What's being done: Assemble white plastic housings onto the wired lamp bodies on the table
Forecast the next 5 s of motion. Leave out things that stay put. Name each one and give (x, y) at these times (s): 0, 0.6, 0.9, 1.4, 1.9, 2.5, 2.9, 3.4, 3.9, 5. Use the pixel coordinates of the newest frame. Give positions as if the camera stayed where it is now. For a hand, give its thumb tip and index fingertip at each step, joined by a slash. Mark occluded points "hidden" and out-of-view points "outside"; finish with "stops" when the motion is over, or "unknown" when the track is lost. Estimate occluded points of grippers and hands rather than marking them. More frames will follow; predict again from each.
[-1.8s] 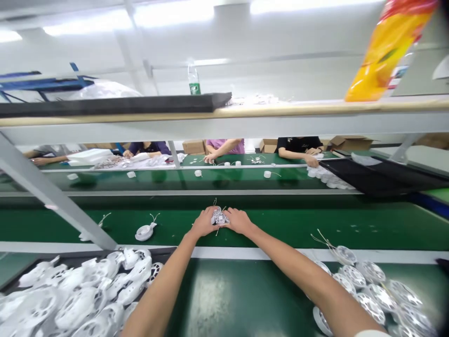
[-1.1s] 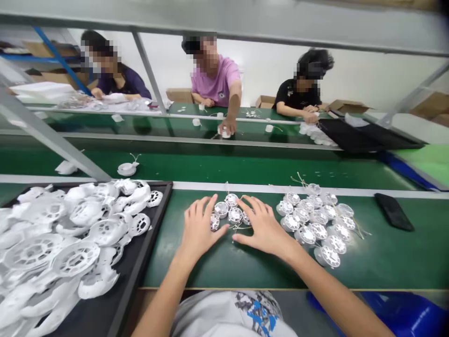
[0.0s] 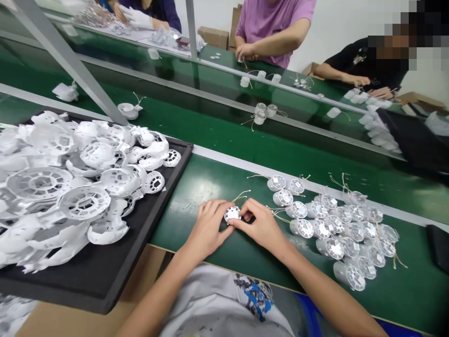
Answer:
wired lamp body: (232, 215) (228, 214) (229, 214) (230, 217) (228, 213) (229, 215) (231, 215) (232, 217) (230, 214) (191, 137)
white plastic housing: hidden (77, 206) (88, 202) (165, 208) (254, 213) (230, 212) (231, 213) (232, 214) (231, 212) (192, 137)
white plastic housing: hidden hidden hidden hidden (195, 209) (187, 197) (187, 197) (187, 197) (187, 197) (231, 183)
left hand: (231, 223)/(234, 205) (189, 223)/(189, 199) (99, 210)/(95, 195) (165, 216)/(163, 213) (205, 213)/(213, 199) (223, 223)/(225, 190) (226, 223)/(224, 189) (227, 223)/(224, 189) (224, 223)/(227, 192) (225, 86)/(210, 78)
right hand: (230, 222)/(239, 218) (232, 214)/(228, 214) (232, 218)/(228, 213) (230, 219)/(225, 197) (243, 226)/(248, 200) (228, 225)/(230, 202) (227, 224)/(227, 204) (227, 225)/(228, 203) (224, 223)/(226, 203) (243, 173)/(236, 173)

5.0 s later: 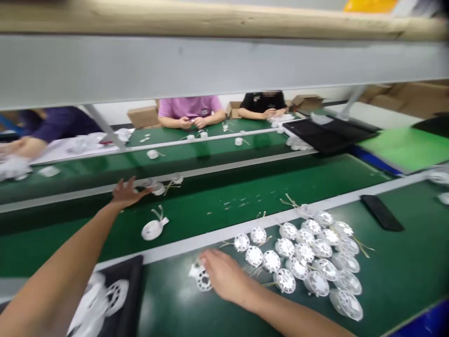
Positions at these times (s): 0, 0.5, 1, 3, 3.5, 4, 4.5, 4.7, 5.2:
white plastic housing: (202, 276) (197, 299) stops
bunch of wired lamp bodies: (164, 184) (161, 186) (169, 192) hidden hidden hidden hidden hidden hidden
wired lamp body: hidden hidden hidden (125, 188) (147, 256) outside outside outside outside
left hand: (157, 180)/(141, 176) (163, 202)/(159, 177) (167, 201)/(171, 183) (133, 179)/(127, 176) (142, 261)/(148, 249) outside outside outside outside
right hand: (207, 263)/(201, 263) (172, 195)/(164, 172) (168, 196)/(169, 185) unknown

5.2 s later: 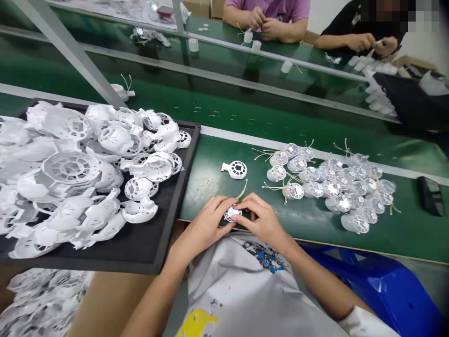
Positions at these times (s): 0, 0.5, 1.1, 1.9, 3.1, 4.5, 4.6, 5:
white plastic housing: (236, 169) (236, 169) (238, 169) (234, 196) (156, 94) stops
wired lamp body: (232, 214) (215, 210) (226, 203) (235, 198) (157, 94) stops
wired lamp body: (276, 173) (276, 173) (276, 173) (276, 173) (240, 192) (241, 187) stops
wired lamp body: (293, 191) (293, 191) (293, 191) (293, 191) (288, 194) (272, 202) (272, 203) (273, 200)
left hand: (235, 221)/(239, 203) (232, 218)/(231, 203) (232, 213)/(222, 184) (232, 206)/(228, 186) (249, 196)/(247, 176) (272, 209)/(275, 191) stops
right hand: (233, 217)/(233, 210) (230, 197)/(227, 198) (234, 185)/(233, 161) (229, 211)/(229, 192) (285, 194)/(282, 180) (290, 191)/(285, 179) (281, 203)/(274, 192) (279, 200)/(272, 196)

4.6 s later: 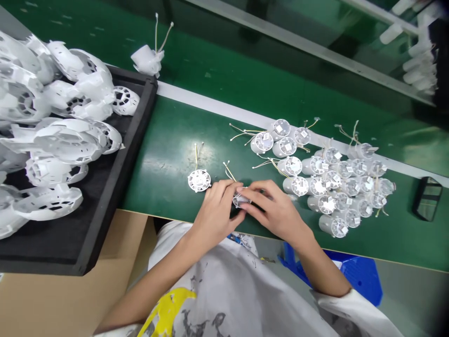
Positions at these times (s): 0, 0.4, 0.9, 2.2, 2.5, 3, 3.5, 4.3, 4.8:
wired lamp body: (199, 181) (199, 181) (199, 182) (187, 192) (185, 190) (184, 191) (203, 126) hidden hidden
wired lamp body: (241, 199) (242, 196) (238, 181) (240, 171) (240, 171) (240, 171) (240, 171) (240, 171) hidden
white plastic housing: hidden hidden hidden (170, 194) (174, 190) (176, 194) (198, 118) hidden hidden
white plastic housing: hidden hidden hidden hidden hidden hidden hidden (91, 136) (132, 151)
left hand: (240, 205)/(243, 186) (240, 208)/(243, 185) (201, 183)/(203, 179) (196, 203)/(177, 167) (198, 196)/(182, 159) (193, 196)/(190, 165) (210, 122)/(207, 105) (82, 141)/(59, 113) (119, 177)/(46, 136)
right hand: (249, 203)/(240, 191) (246, 199)/(239, 193) (244, 184)/(241, 178) (192, 202)/(193, 175) (191, 197)/(190, 174) (187, 196)/(194, 177) (221, 178)/(230, 141) (126, 178)/(103, 153) (88, 186)/(68, 126)

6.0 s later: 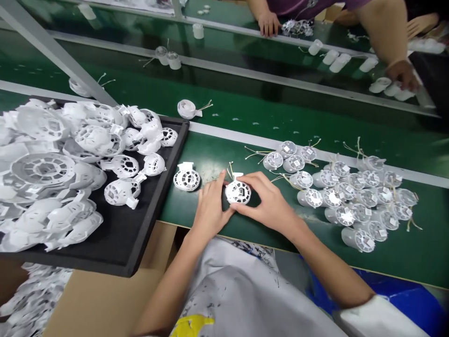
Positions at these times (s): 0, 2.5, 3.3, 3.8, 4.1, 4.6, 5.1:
wired lamp body: (238, 195) (198, 104) stops
white plastic housing: (238, 191) (174, 119) stops
white plastic housing: hidden hidden (254, 204) (240, 174) (249, 196) (244, 213) (244, 213)
wired lamp body: hidden (167, 44) (228, 204) (219, 208) stops
left hand: (234, 203)/(224, 171) (183, 52)/(174, 44) (234, 211)/(236, 183) (225, 213)/(215, 191) (217, 216)/(219, 209) (220, 218)/(208, 191) (220, 218)/(209, 192)

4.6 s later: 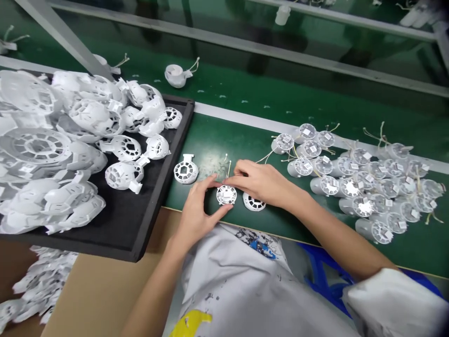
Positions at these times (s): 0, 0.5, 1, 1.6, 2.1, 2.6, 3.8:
white plastic housing: (255, 200) (255, 200) (255, 200) (253, 196) (250, 184) (229, 190) (237, 191)
wired lamp body: (226, 195) (228, 195) (227, 194) (229, 196) hidden hidden (236, 193)
left hand: (229, 205)/(217, 175) (229, 205)/(219, 176) (229, 205)/(226, 183) (234, 204)/(232, 189) unknown
right hand: (238, 183)/(225, 183) (231, 181)/(230, 183) (230, 179)/(231, 182) (246, 205)/(249, 179) (243, 190)/(242, 173) (225, 218)/(224, 182) (229, 212)/(229, 180)

